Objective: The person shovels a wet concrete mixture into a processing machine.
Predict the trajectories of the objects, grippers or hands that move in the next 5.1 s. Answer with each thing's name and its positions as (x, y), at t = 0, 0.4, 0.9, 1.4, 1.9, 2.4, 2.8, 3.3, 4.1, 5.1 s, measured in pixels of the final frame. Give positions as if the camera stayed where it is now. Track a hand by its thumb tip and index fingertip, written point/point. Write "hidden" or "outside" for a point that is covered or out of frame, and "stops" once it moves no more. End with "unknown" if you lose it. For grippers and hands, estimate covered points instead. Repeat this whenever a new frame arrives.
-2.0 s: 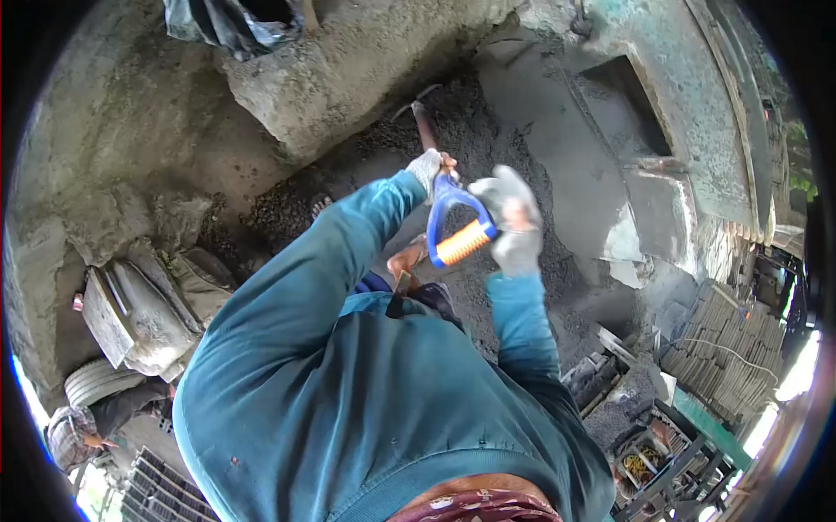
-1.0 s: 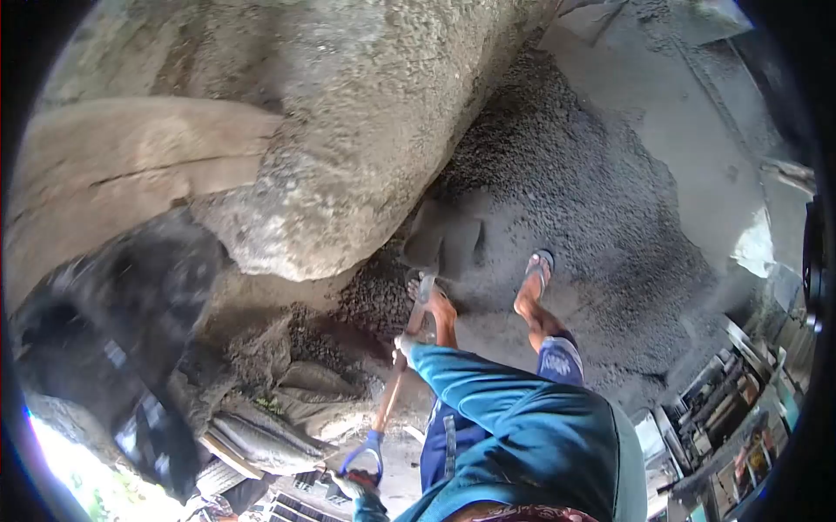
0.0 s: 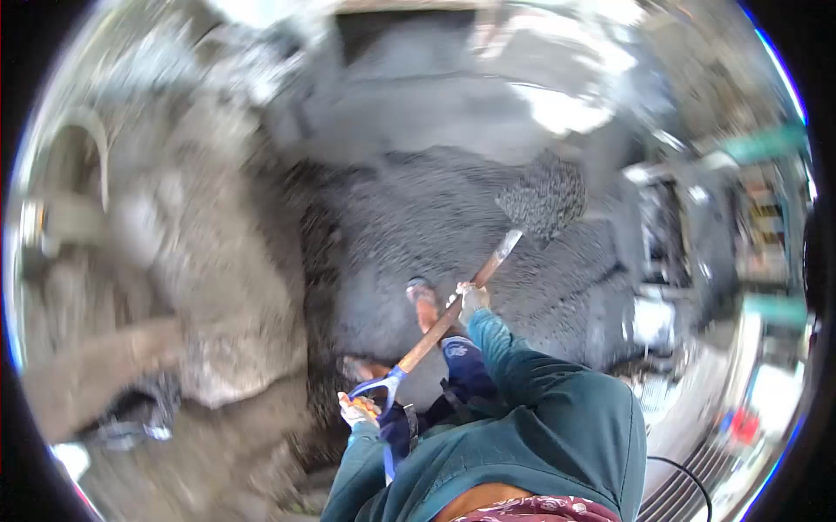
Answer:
shovel with blue and orange handle: (451, 313) (676, 281) (378, 359) (374, 321) (451, 308) (719, 237) (641, 296) (302, 349) (282, 317) (326, 339)
left hand: (335, 393)/(360, 402) (598, 387)/(604, 354) (306, 454)/(321, 461) (322, 386)/(337, 393) (349, 383)/(369, 397) (691, 321)/(684, 290) (523, 429)/(507, 411) (348, 485)/(323, 484) (296, 437)/(300, 440) (307, 431)/(319, 434)
right hand: (461, 283)/(464, 284) (704, 232)/(696, 229) (367, 345)/(371, 347) (372, 291)/(374, 295) (458, 276)/(460, 278) (719, 209)/(715, 207) (646, 264)/(640, 256) (314, 284)/(313, 296) (289, 300)/(294, 301) (320, 329)/(322, 330)

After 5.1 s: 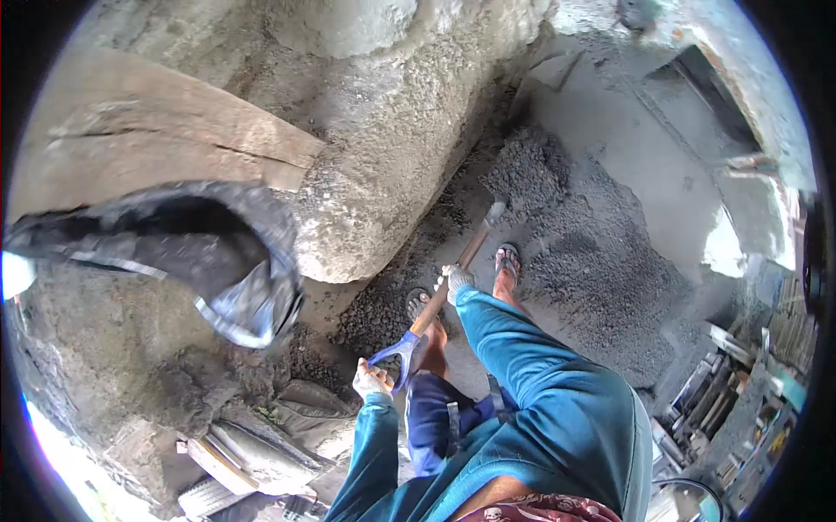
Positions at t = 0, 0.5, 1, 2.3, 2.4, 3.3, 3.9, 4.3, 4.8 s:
shovel with blue and orange handle: (451, 281) (545, 367) hidden (437, 356) (440, 336) (595, 360) hidden (701, 453) (632, 433)
left hand: (358, 358)/(368, 369) (391, 375)/(397, 402) unknown
right hand: (444, 264)/(446, 267) (552, 345)/(548, 347) unknown

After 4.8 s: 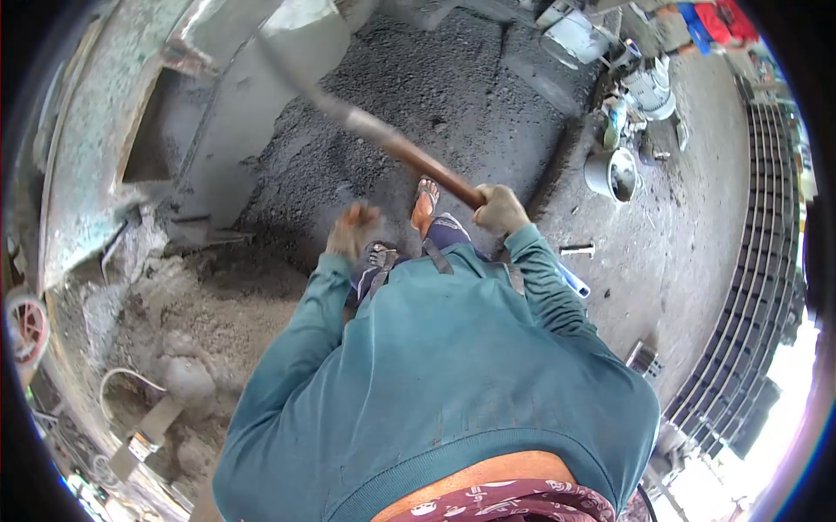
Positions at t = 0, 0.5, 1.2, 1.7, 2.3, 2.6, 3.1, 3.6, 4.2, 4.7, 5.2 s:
shovel with blue and orange handle: (425, 163) (404, 162) (360, 144) (327, 165) (194, 198) (235, 221) (229, 219) (262, 210) (230, 230) (263, 195) (203, 160)
left hand: (352, 207)/(364, 208) (321, 150)/(334, 160) (310, 144)/(315, 151) (302, 182)/(307, 185) (203, 168)/(213, 168) (243, 200)/(250, 196) (240, 208)/(241, 207) (279, 193)/(282, 194) (243, 216)/(246, 211) (282, 182)/(287, 183) (222, 143)/(233, 148)
right hand: (477, 211)/(475, 202) (538, 160)/(545, 136) (521, 120)/(525, 101) (410, 61)/(391, 37) (199, 211)/(157, 214) (247, 234)/(222, 237) (205, 168)/(185, 145) (265, 169)/(265, 155) (209, 195)/(206, 181) (240, 151)/(253, 131) (193, 114)/(200, 113)

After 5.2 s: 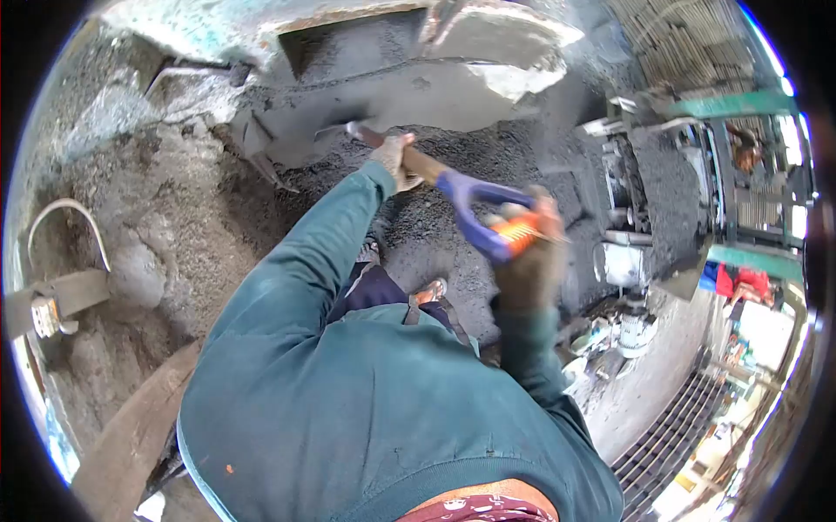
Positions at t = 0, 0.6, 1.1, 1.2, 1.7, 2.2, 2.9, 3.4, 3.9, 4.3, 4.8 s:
shovel with blue and orange handle: (415, 162) (487, 288) (614, 319) (627, 321) (650, 268) (686, 257) (592, 329) (635, 288) (699, 282) (697, 336) (736, 302)
left hand: (411, 145)/(409, 156) (492, 250)/(488, 259) (641, 332)/(635, 330) (654, 318)/(648, 317) (667, 275)/(667, 270) (694, 249)/(690, 246) (614, 346)/(615, 342) (653, 291)/(651, 290) (705, 265)/(701, 262) (702, 301)/(699, 318) (710, 256)/(710, 294)
right hand: (538, 205)/(522, 191) (522, 406)/(525, 401) (505, 424)/(504, 421) (521, 430)/(519, 429) (584, 395)/(577, 399) (644, 350)/(640, 347) (491, 433)/(489, 431) (542, 382)/(542, 379) (668, 376)/(662, 370) (663, 498)/(660, 502) (790, 369)/(792, 373)

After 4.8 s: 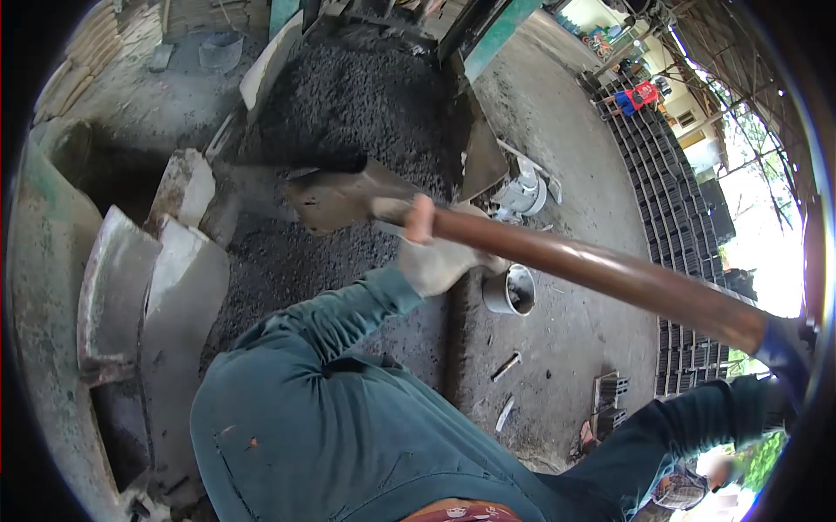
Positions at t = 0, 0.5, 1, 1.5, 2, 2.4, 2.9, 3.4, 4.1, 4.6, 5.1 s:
shovel with blue and orange handle: (536, 251) (433, 146) (386, 335) (305, 478) outside (276, 510) outside (374, 496) (328, 483) (308, 427) (328, 478)
left hand: (418, 194)/(492, 222) (386, 86)/(390, 99) (349, 315)/(355, 323) (258, 448)/(264, 443) (210, 512)/(211, 508) (270, 476)/(274, 473) outside outside/(464, 521) (397, 518)/(396, 514) (350, 497)/(357, 494) outside

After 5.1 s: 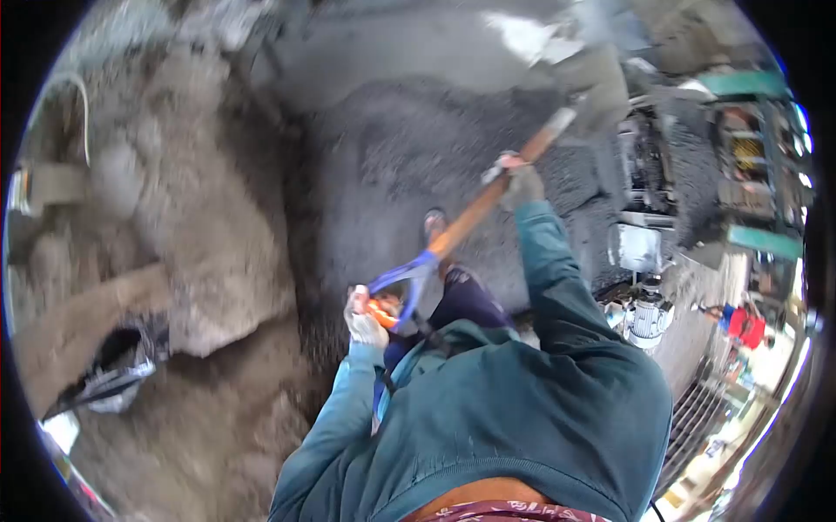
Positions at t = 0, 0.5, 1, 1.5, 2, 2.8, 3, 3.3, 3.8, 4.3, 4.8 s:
shovel with blue and orange handle: (483, 205) (382, 264) (453, 220) (605, 186) (363, 292) (475, 192) (582, 178) (608, 215) (498, 177) (442, 120) (332, 92)
left hand: (358, 291)/(375, 304) (337, 362)/(348, 355) (371, 319)/(389, 332) (517, 306)/(521, 289) (333, 412)/(350, 414) (357, 262)/(371, 279) (435, 208)/(440, 217) (476, 352)/(465, 317) (452, 153)/(454, 159) (395, 115)/(391, 120) (353, 97)/(356, 99)
right hand: (498, 168)/(498, 166) (374, 258)/(374, 261) (449, 202)/(451, 204) (620, 138)/(612, 138) (352, 289)/(353, 291) (477, 173)/(479, 173) (605, 154)/(606, 157) (594, 173)/(590, 174) (535, 176)/(520, 171) (603, 130)/(581, 101) (342, 86)/(332, 58)

